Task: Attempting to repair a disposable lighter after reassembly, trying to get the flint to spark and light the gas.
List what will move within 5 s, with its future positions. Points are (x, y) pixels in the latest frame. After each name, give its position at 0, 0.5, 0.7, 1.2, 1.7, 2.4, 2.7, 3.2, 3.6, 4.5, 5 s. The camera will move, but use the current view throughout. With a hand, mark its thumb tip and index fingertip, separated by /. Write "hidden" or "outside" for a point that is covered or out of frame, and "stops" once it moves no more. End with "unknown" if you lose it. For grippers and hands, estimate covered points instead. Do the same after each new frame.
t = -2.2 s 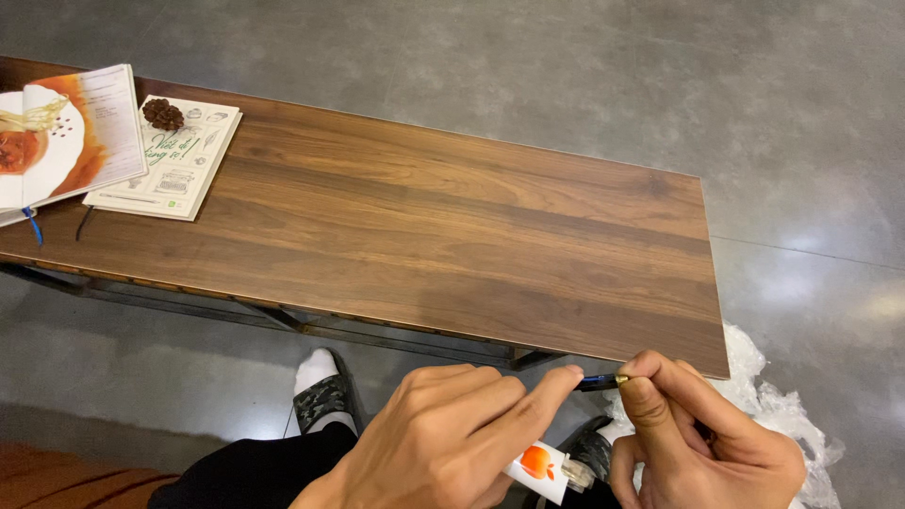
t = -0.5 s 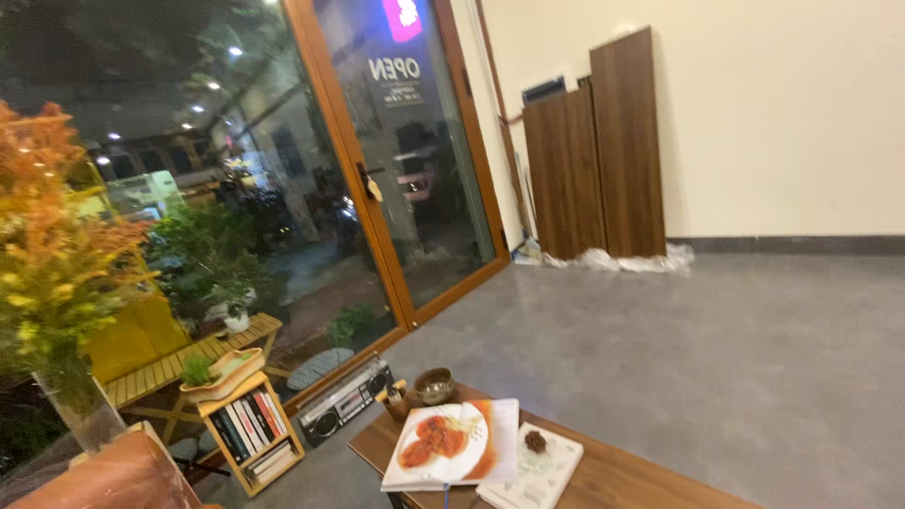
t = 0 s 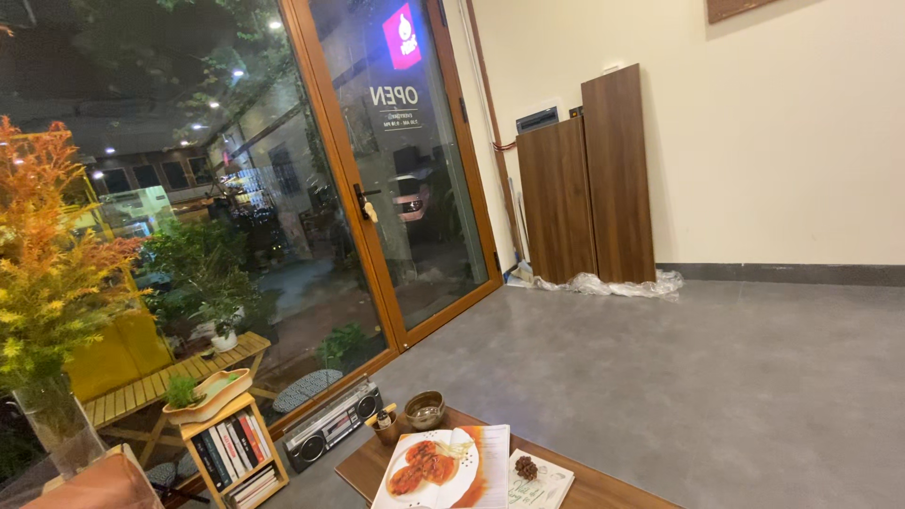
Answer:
white lighter body with orange logo: hidden outside (578, 477) (553, 453) (551, 473) (544, 427) (550, 456) (569, 505) outside (587, 450) (594, 447)
black piezo igniter with brass tip: hidden hidden (602, 423) (614, 404) (643, 425) (644, 438) (657, 440) (683, 432) (683, 435) (686, 458) (651, 448)

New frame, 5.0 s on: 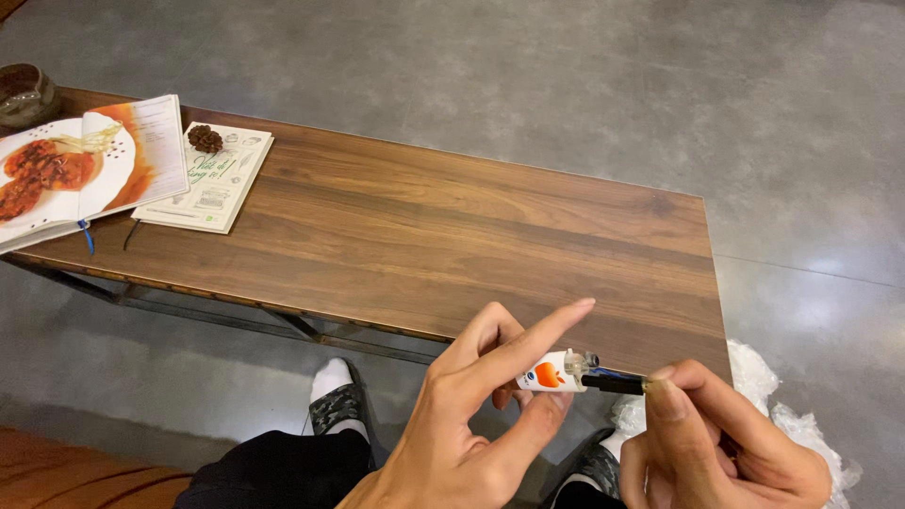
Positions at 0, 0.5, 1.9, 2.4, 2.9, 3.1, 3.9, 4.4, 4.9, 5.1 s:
white lighter body with orange logo: (552, 372) (546, 372) (541, 375) (538, 375) stops
black piezo igniter with brass tip: (615, 383) (598, 386) (575, 400) (579, 401) (570, 403) (575, 402) (567, 397) (568, 395) (562, 387) (568, 396)
left hand: (565, 389)/(586, 304) (557, 389)/(587, 308) (556, 394)/(599, 337) (546, 392)/(595, 335) (548, 394)/(592, 333) (550, 392)/(593, 335) (551, 386)/(586, 325) (548, 393)/(595, 339) (541, 390)/(585, 329) (541, 389)/(585, 333)
right hand: (660, 374)/(641, 391) (631, 377)/(624, 407) (612, 414)/(604, 431) (619, 412)/(605, 441) (604, 421)/(598, 430) (613, 417)/(603, 433) (620, 407)/(603, 428) (597, 401)/(591, 432) (590, 388)/(586, 410) (604, 392)/(593, 411)

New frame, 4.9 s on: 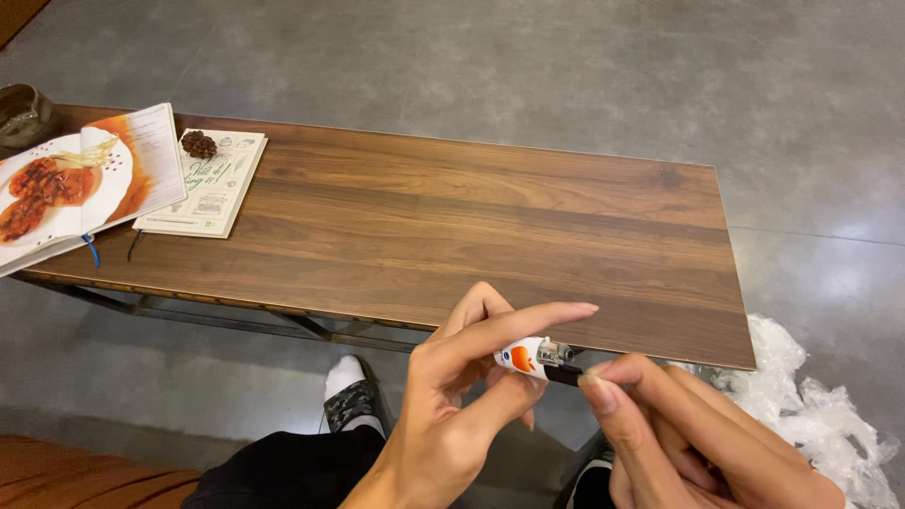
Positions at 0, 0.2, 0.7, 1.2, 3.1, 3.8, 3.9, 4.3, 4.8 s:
white lighter body with orange logo: (527, 356) (532, 362) (522, 347) (540, 348) (667, 481) (525, 366) (525, 369) (533, 375) (534, 374)
black piezo igniter with brass tip: (564, 375) (571, 384) (563, 360) (579, 349) hidden (544, 370) (543, 373) (554, 381) (552, 370)
left hand: (542, 379)/(584, 312) (541, 378)/(584, 317) (531, 362)/(572, 304) (572, 369)/(570, 325) (624, 487)/(625, 472) (540, 375)/(549, 366) (533, 377)/(549, 367) (528, 380)/(557, 373) (557, 393)/(555, 370)
right hand: (594, 374)/(590, 398) (609, 378)/(598, 399) (574, 368)/(588, 350) (584, 350)/(581, 347) unknown

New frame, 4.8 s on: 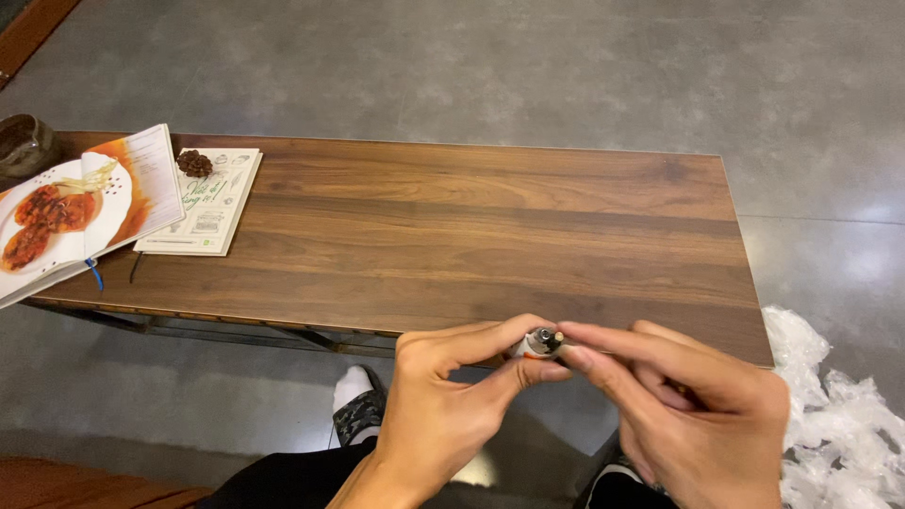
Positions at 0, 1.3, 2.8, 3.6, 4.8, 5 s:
small gold metal lighter hood: hidden hidden hidden hidden (621, 350) (588, 376)
left hand: (561, 362)/(557, 338) (556, 354)/(554, 333) (577, 361)/(570, 370) (555, 364)/(582, 331) (550, 351)/(571, 302) (550, 344)/(565, 313)
right hand: (573, 355)/(580, 314) (577, 353)/(578, 312) (584, 342)/(567, 341) (659, 282)/(597, 299) (618, 296)/(554, 316) (610, 313)/(554, 340)

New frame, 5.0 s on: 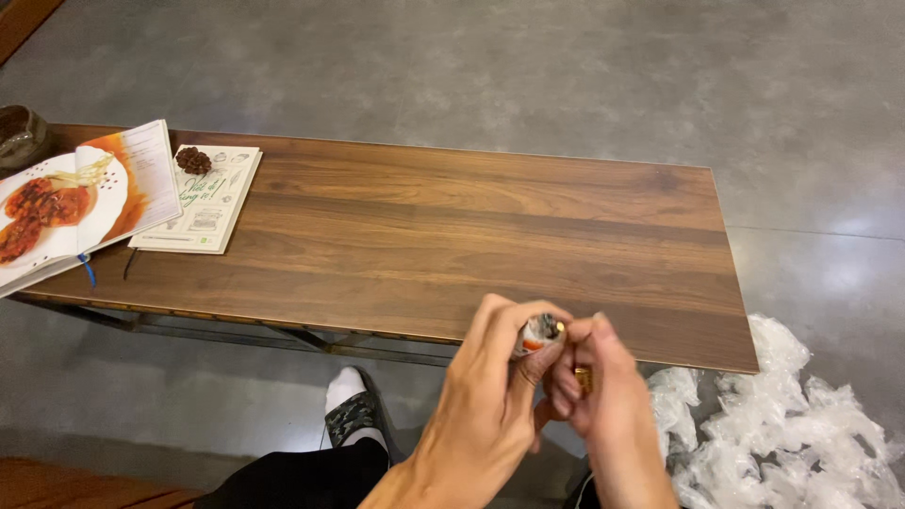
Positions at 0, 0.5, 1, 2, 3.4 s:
white lighter body with orange logo: (536, 334) (554, 344) (559, 352) (567, 369) (534, 331)
left hand: (550, 345)/(564, 315) (558, 350)/(562, 337) (548, 353)/(560, 363) (533, 365)/(565, 368) (559, 335)/(555, 339)
right hand: (604, 317)/(550, 342) (580, 326)/(530, 364) (589, 336)/(574, 376) (591, 335)/(551, 392) (616, 306)/(569, 333)

